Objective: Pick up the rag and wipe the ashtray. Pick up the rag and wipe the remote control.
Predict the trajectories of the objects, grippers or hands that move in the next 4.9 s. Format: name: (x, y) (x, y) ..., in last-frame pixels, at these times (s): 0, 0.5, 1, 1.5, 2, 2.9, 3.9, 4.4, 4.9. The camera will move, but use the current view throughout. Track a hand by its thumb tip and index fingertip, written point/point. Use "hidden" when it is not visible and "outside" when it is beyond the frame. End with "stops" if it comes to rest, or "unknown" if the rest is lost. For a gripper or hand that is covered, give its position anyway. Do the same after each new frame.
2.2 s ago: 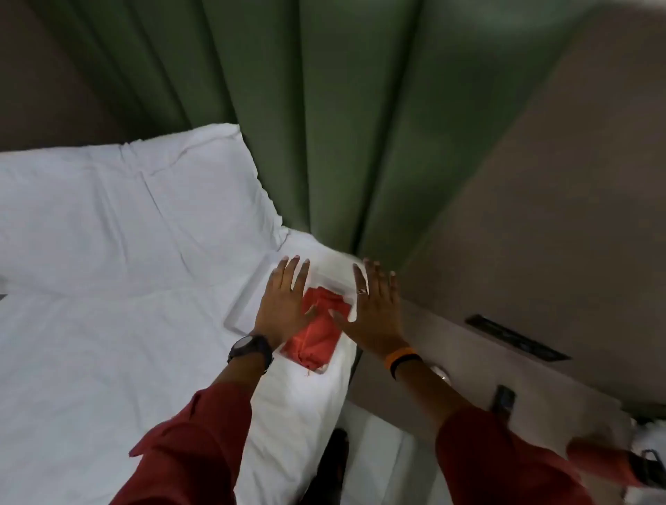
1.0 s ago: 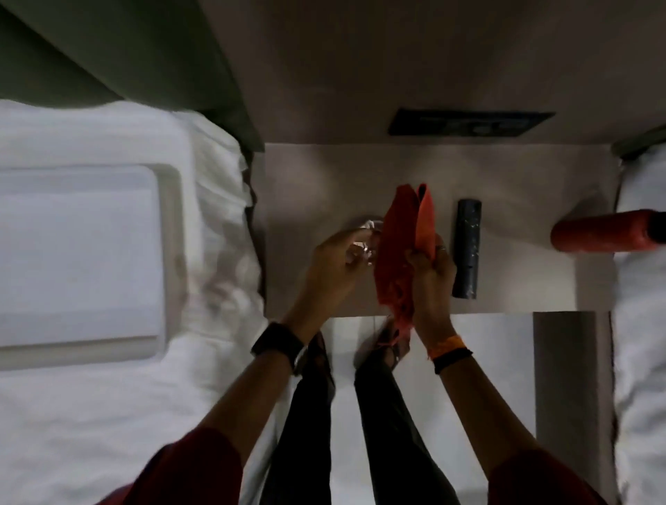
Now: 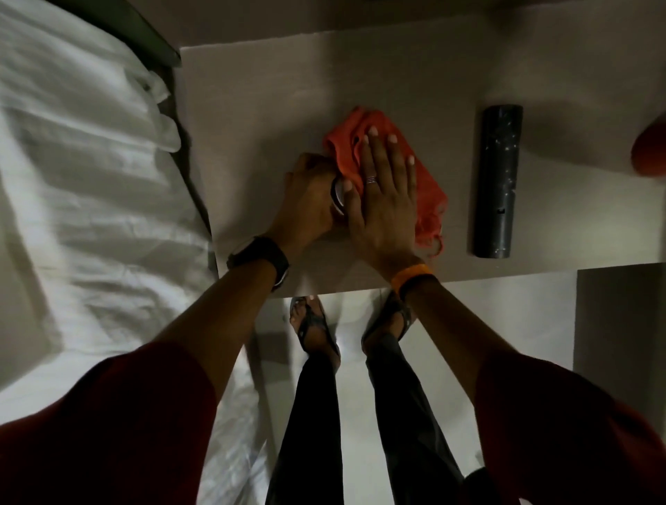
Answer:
red cloth rag: (387, 177) (398, 196) (410, 192) (398, 237) (407, 186) (517, 262) (527, 219) (561, 143) (619, 212)
black remote control: (497, 181) (497, 181) (497, 181) (497, 181) (497, 181) (497, 181) (540, 151) (530, 240) (529, 199)
left hand: (351, 201)/(346, 170) (378, 249)/(340, 218) (392, 236)/(353, 148) (385, 227)/(355, 154) (388, 215)/(357, 143) (418, 228)/(416, 179) (487, 209)/(528, 221) (523, 190)/(536, 214) (512, 172)/(523, 180)
right hand: (352, 183)/(371, 145) (379, 204)/(393, 165) (381, 198)/(399, 157) (376, 258)/(392, 220) (389, 191)/(400, 151) (566, 259)/(557, 244) (539, 226)/(547, 188) (610, 107)/(582, 114) (646, 211)/(628, 188)

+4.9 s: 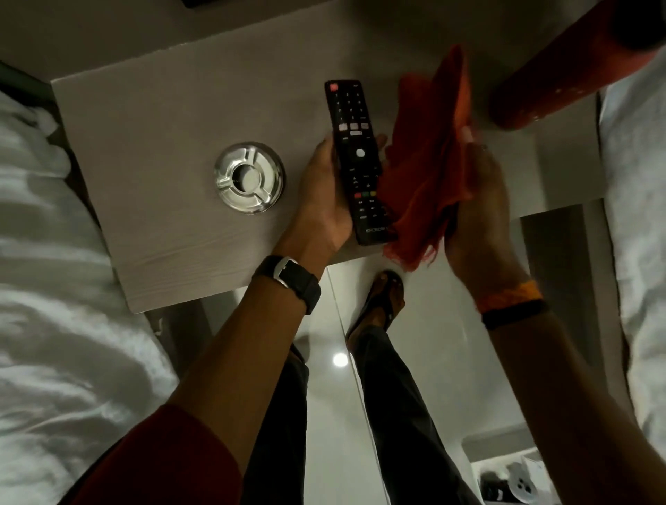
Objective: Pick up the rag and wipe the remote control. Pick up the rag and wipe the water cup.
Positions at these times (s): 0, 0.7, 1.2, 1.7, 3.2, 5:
red cloth rag: (427, 158) (405, 109) (324, 78) (389, 85) (470, 214) (559, 16)
black remote control: (359, 161) (350, 203) (316, 191) (318, 183) (345, 152) (357, 168)
red water bottle with black lid: (574, 62) (574, 62) (574, 62) (574, 62) (574, 62) (495, 15)
left hand: (341, 139)/(368, 147) (328, 178)/(348, 180) (290, 163)/(314, 170) (290, 154)/(312, 163) (337, 152)/(373, 138) outside
right hand: (442, 152)/(428, 134) (424, 57)/(423, 53) (285, 103)/(282, 59) (364, 115)/(355, 76) (469, 189)/(475, 161) (611, 9)/(610, 1)

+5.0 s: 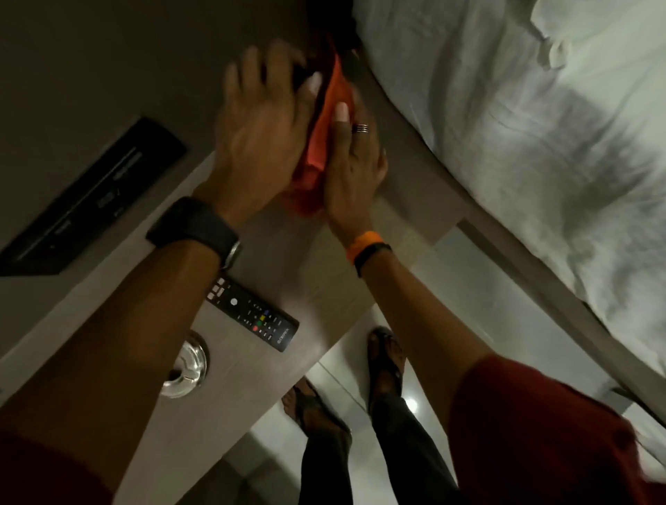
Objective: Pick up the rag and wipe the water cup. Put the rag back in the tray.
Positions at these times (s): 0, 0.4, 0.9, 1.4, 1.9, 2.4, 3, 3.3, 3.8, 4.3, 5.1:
red cloth rag: (323, 135) (303, 122) (324, 88) (324, 115) (339, 87) (380, 141) (327, 216) (411, 251) (398, 317) (348, 341) outside
red water bottle with black lid: (304, 125) (326, 138) (338, 123) (326, 129) (324, 120) (309, 123) (269, 102) (316, 146) (330, 159) (319, 173) hidden
left hand: (307, 82)/(284, 63) (289, 70)/(271, 68) (323, 105)/(307, 51) (299, 58)/(276, 63) (317, 55)/(309, 70) (291, 54)/(258, 76) (283, 78)/(226, 36) (340, 140)/(317, 81) (356, 157)/(329, 103) (286, 235)/(239, 193) outside
right hand: (348, 120)/(353, 104) (325, 91)/(322, 101) (346, 63)/(332, 74) (343, 108)/(340, 100) (337, 90)/(341, 70) (408, 129)/(396, 140) (320, 251)/(295, 229) (395, 282)/(371, 265) (397, 292)/(386, 288) (376, 289)/(343, 298) outside

